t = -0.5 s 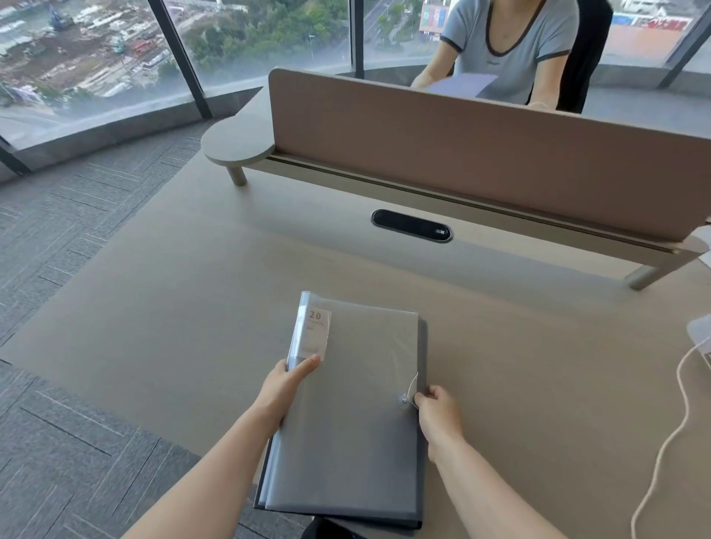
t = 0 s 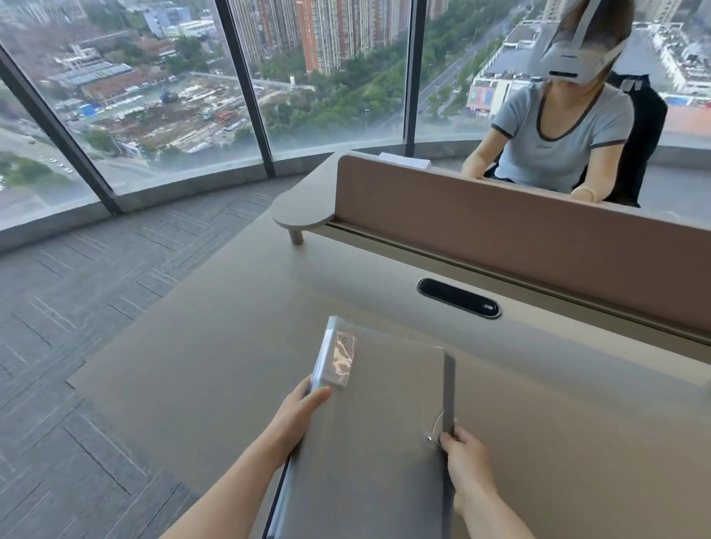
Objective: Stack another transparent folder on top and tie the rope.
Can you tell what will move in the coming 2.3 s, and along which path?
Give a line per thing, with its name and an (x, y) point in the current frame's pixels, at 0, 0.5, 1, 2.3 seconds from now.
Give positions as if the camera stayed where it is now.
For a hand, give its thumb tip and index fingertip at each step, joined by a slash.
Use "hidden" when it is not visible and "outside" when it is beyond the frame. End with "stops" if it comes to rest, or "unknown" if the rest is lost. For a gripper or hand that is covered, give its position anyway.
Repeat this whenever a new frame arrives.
stack of transparent gray folders: (373, 439) (265, 342) (230, 301) (232, 296)
left hand: (331, 393)/(338, 381) (236, 297)/(246, 296) (210, 264)/(219, 260) (216, 258)/(224, 261)
right hand: (441, 443)/(428, 437) (324, 349)/(314, 344) (278, 308)/(272, 304) (274, 303)/(285, 302)

